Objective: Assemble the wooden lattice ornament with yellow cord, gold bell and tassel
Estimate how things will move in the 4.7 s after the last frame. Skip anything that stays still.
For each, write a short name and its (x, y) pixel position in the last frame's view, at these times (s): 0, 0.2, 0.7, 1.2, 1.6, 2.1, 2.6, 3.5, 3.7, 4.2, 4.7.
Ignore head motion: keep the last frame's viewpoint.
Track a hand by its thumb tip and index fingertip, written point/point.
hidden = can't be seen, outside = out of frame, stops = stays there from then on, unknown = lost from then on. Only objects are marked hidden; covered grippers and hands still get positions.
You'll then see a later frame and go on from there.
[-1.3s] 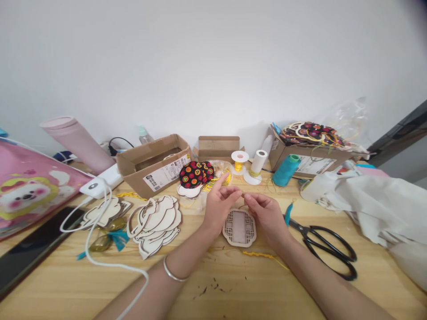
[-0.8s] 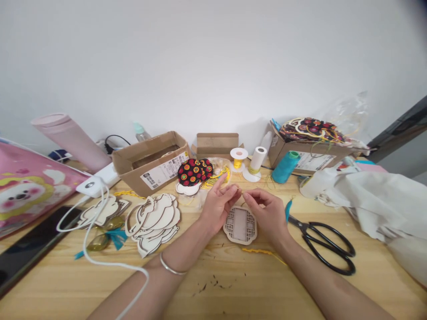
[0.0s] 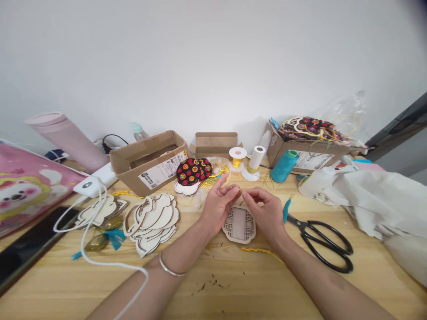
left hand: (237, 189)/(228, 171) (239, 190)/(228, 170) (239, 190)/(226, 171) (240, 189)/(227, 169) (239, 189)/(226, 169) (240, 189)/(226, 170) (240, 188)/(227, 171) (236, 192)/(227, 168) (237, 188)/(228, 168) (235, 181)/(225, 155) (239, 177)/(234, 155)
right hand: (243, 193)/(241, 196) (243, 193)/(240, 194) (241, 195)/(240, 192) (243, 195)/(240, 192) (242, 196)/(240, 192) (244, 194)/(241, 194) (244, 195)/(240, 193) (244, 196)/(242, 196) (244, 196)/(243, 196) (244, 200)/(242, 199) (241, 186)/(236, 185)

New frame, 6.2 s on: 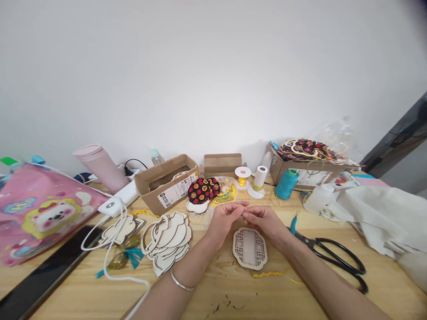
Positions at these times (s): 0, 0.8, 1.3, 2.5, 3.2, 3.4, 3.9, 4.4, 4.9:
left hand: (245, 207)/(250, 214) (228, 195)/(230, 202) (236, 201)/(238, 201) (208, 183)/(216, 187) (220, 184)/(219, 184) (217, 180)/(218, 182) (219, 183)/(221, 186) (222, 183)/(219, 185) (215, 185)/(220, 182)
right hand: (244, 214)/(242, 219) (251, 203)/(249, 204) (252, 203)/(249, 203) (250, 202)/(248, 206) stops

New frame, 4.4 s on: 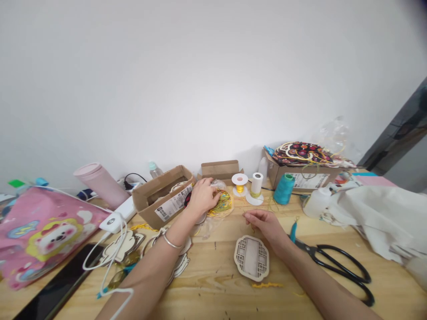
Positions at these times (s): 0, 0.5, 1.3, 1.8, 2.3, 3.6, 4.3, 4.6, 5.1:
left hand: (219, 193)/(217, 195) (212, 195)/(218, 191) (214, 208)/(218, 200) (213, 191)/(218, 193) (217, 191)/(217, 192) (235, 228)/(234, 214) (241, 234)/(240, 222) (237, 229)/(235, 211) (230, 227)/(231, 213)
right hand: (244, 214)/(244, 217) (244, 214)/(244, 217) (244, 215)/(243, 218) (244, 214)/(243, 218) (244, 215)/(243, 218) (241, 222)/(237, 222) (241, 222)/(236, 223) (242, 222)/(237, 221) (245, 223)/(242, 227)

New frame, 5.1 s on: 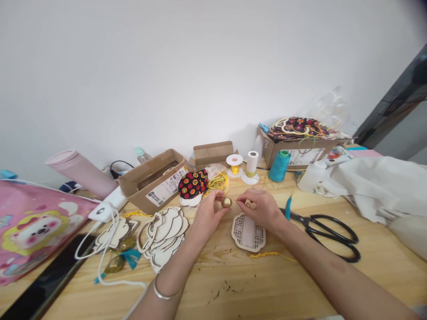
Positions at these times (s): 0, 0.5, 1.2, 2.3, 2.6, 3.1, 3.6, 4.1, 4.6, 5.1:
gold bell: (227, 203) (227, 202) (227, 202) (229, 204) (230, 205) (235, 206) (236, 212) (235, 212) (237, 209) (244, 207)
left hand: (226, 207)/(226, 193) (226, 206)/(227, 198) (226, 207)/(228, 198) (228, 209)/(230, 199) (229, 209)/(231, 200) (232, 213)/(235, 198) (233, 213)/(231, 210) (233, 212)/(232, 209) (230, 209)/(232, 213) (242, 187)/(245, 192)
right hand: (241, 202)/(238, 205) (240, 204)/(238, 208) (239, 204)/(238, 208) (239, 204)/(237, 208) (239, 205)/(237, 209) (236, 214)/(228, 200) (235, 223)/(231, 210) (234, 222)/(230, 209) (236, 214)/(233, 205) (241, 198)/(238, 201)

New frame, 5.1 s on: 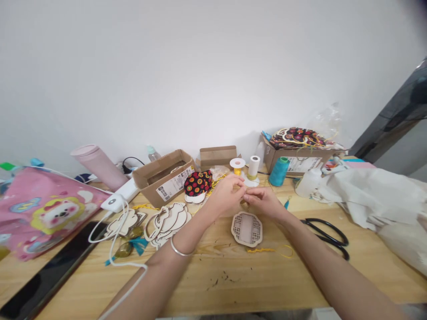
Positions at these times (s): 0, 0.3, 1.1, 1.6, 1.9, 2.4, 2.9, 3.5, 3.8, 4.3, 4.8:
wooden lattice ornament with thin cord: (247, 228) (247, 224) (255, 238) (252, 238) (249, 234) (248, 225) stops
gold bell: (245, 204) (251, 201) (250, 213) (243, 215) (241, 211) (244, 205) (237, 204) stops
black floral fabric piece: (198, 183) (198, 183) (198, 183) (198, 183) (198, 183) (198, 183) (198, 183) (194, 176) (199, 174) (199, 171) (198, 187)
left hand: (244, 187)/(246, 192) (243, 185)/(248, 190) (247, 204)/(251, 210) (246, 204)/(251, 210) (243, 202)/(248, 210) (228, 190)/(233, 193) (211, 181)/(213, 181) (203, 192)/(213, 186) (199, 186)/(208, 186) (196, 179)/(203, 177) (189, 205)/(200, 201)
right hand: (242, 196)/(240, 199) (246, 191)/(243, 194) (242, 196)/(241, 198) (250, 183)/(245, 189) (239, 198)/(238, 203) (243, 194)/(241, 196) (239, 196)/(238, 202) stops

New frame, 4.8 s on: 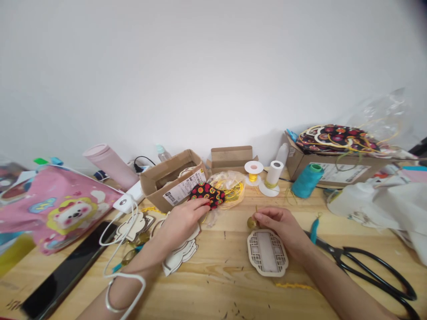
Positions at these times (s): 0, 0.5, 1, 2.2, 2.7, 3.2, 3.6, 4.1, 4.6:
black floral fabric piece: (207, 195) (212, 205) (205, 192) (230, 136) (230, 163) stops
clear plastic bag of yellow cords: (231, 189) (231, 189) (231, 189) (231, 189) (227, 190) (228, 190) (221, 188) (226, 191) (226, 191)
left hand: (197, 215)/(209, 210) (211, 219)/(212, 198) (201, 192)/(199, 204) (225, 155)/(234, 144) (210, 192)/(216, 188) (220, 180)/(220, 182) (205, 163)/(212, 160) (219, 186)/(228, 186) unknown

